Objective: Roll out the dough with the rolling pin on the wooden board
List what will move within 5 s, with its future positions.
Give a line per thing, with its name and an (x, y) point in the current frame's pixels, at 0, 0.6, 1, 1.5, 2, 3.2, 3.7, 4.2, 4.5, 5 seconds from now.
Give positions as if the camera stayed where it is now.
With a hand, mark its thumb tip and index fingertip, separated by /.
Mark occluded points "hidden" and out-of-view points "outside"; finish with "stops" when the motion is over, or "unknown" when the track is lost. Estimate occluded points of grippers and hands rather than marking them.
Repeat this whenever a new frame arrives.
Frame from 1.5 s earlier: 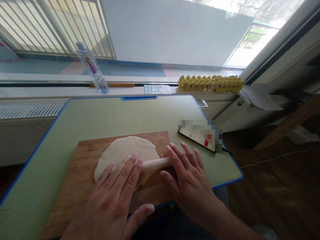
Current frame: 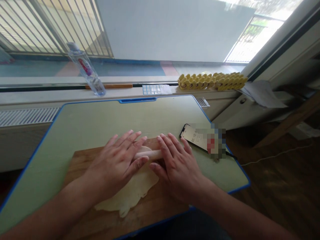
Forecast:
wooden rolling pin: (147, 155) (149, 163) (149, 163) (149, 162) (152, 170) (141, 152) (148, 152) (155, 182) (149, 158) (156, 184)
left hand: (146, 159)/(146, 139) (149, 189)/(148, 153) (148, 184)/(147, 152) (151, 177)/(147, 147) (152, 195)/(146, 157) (134, 141)/(133, 129) (140, 146)/(136, 133) (146, 181)/(142, 157) (142, 158)/(138, 140) (150, 189)/(146, 164)
right hand: (151, 162)/(157, 138) (153, 189)/(156, 156) (155, 182)/(156, 153) (150, 178)/(157, 149) (162, 187)/(158, 159) (148, 157)/(144, 143) (149, 152)/(154, 133) (160, 184)/(166, 156) (150, 161)/(156, 140) (161, 186)/(167, 157)

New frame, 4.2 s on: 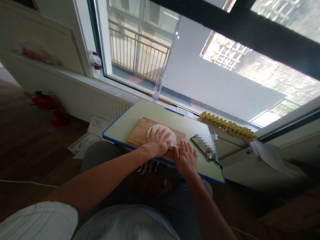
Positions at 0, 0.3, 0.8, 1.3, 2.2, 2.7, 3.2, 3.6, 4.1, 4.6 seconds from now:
wooden rolling pin: (171, 147) (172, 137) (172, 148) (172, 136) (172, 138) (171, 148) (171, 135) (167, 143) (165, 139) (165, 124)
left hand: (171, 141)/(170, 133) (171, 133)/(170, 127) (172, 144)/(171, 137) (171, 133)/(171, 128) (171, 135)/(171, 131) (171, 143)/(170, 137) (171, 128)/(171, 126) (163, 135)/(167, 131) (156, 131)/(159, 127) (161, 126)/(159, 124)
right hand: (175, 147)/(181, 140) (175, 135)/(179, 132) (176, 147)/(182, 140) (175, 135)/(179, 132) (174, 136)/(176, 132) (173, 152)/(177, 142) (175, 141)/(176, 138) (169, 158)/(173, 147) (176, 149)/(174, 143) (173, 125)/(171, 124)

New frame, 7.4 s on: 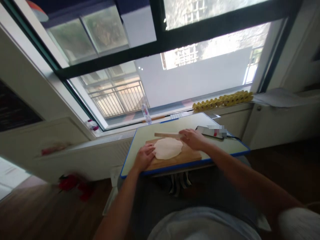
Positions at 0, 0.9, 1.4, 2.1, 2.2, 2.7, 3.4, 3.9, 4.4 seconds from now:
wooden rolling pin: (169, 135) (171, 141) (169, 138) (173, 143) (172, 143) (171, 139) (170, 137) (174, 143) (171, 137)
left hand: (155, 152)/(156, 148) (166, 137)/(167, 135) (165, 135)/(166, 137) (171, 151)/(167, 142) (170, 148)/(166, 140) (170, 141)/(166, 136) (168, 133)/(166, 132) (172, 152)/(167, 142) (170, 136)/(168, 134)
right hand: (182, 137)/(179, 134) (176, 137)/(177, 136) (176, 134)/(177, 137) (177, 148)/(178, 138) (177, 146)/(178, 137) (175, 138)/(176, 132) (174, 134)/(175, 129) (180, 150)/(180, 140) (173, 135)/(175, 131)

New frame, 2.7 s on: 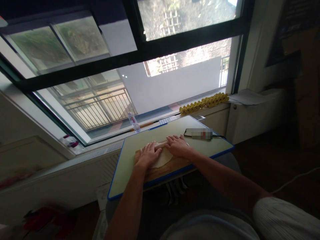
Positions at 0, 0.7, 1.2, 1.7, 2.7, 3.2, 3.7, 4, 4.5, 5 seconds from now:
wooden rolling pin: (162, 145) (161, 143) (166, 150) (162, 143) (157, 156) (155, 153) (155, 149) (155, 154) (155, 154) (154, 147)
left hand: (161, 149)/(156, 143) (158, 140)/(156, 139) (164, 160)/(158, 149) (161, 143)/(159, 140) (150, 165)/(146, 155) (151, 159)/(146, 151) (151, 152)/(146, 147) (151, 163)/(145, 154) (150, 161)/(145, 153) (149, 147)/(147, 145)
right hand: (165, 145)/(166, 138) (164, 140)/(165, 135) (172, 156)/(171, 145) (163, 141)/(165, 137) (163, 163)/(163, 149) (159, 157)/(160, 144) (156, 152)/(159, 141) (160, 162)/(161, 149) (162, 162)/(161, 148) (156, 147)/(158, 139)

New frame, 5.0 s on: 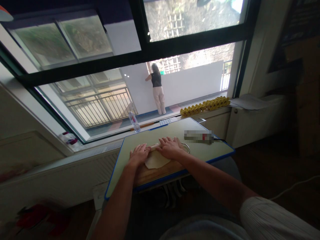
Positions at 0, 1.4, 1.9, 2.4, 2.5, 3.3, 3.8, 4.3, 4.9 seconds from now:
wooden rolling pin: (154, 147) (152, 147) (152, 145) (152, 147) (152, 148) (156, 155) (153, 149) (153, 149) (155, 159)
left hand: (149, 147)/(147, 145) (148, 143)/(149, 142) (149, 142)/(149, 142) (149, 144)/(149, 144) (149, 145)/(149, 144) (151, 166)/(146, 155) (146, 147)/(147, 145) (147, 141)/(146, 142) (148, 152)/(147, 146)
right hand: (156, 148)/(158, 139) (153, 142)/(158, 141) unknown

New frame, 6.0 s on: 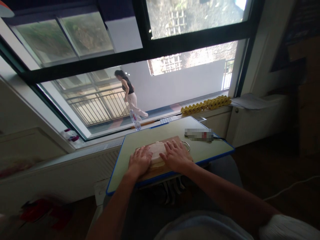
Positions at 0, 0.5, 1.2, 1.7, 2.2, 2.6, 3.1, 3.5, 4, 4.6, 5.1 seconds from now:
wooden rolling pin: (156, 158) (156, 153) (156, 156) (157, 162) (155, 149) (157, 155) (158, 159) (156, 155) (158, 161) (158, 157) (159, 156)
right hand: (160, 153)/(164, 143) (159, 149)/(162, 143) (160, 152)/(163, 143) (161, 160)/(165, 148) (158, 145)/(161, 143) (160, 150)/(162, 143) (161, 157)/(164, 145) (160, 151)/(163, 144) (163, 174)/(163, 157) (160, 165)/(163, 149) (162, 161)/(164, 148)

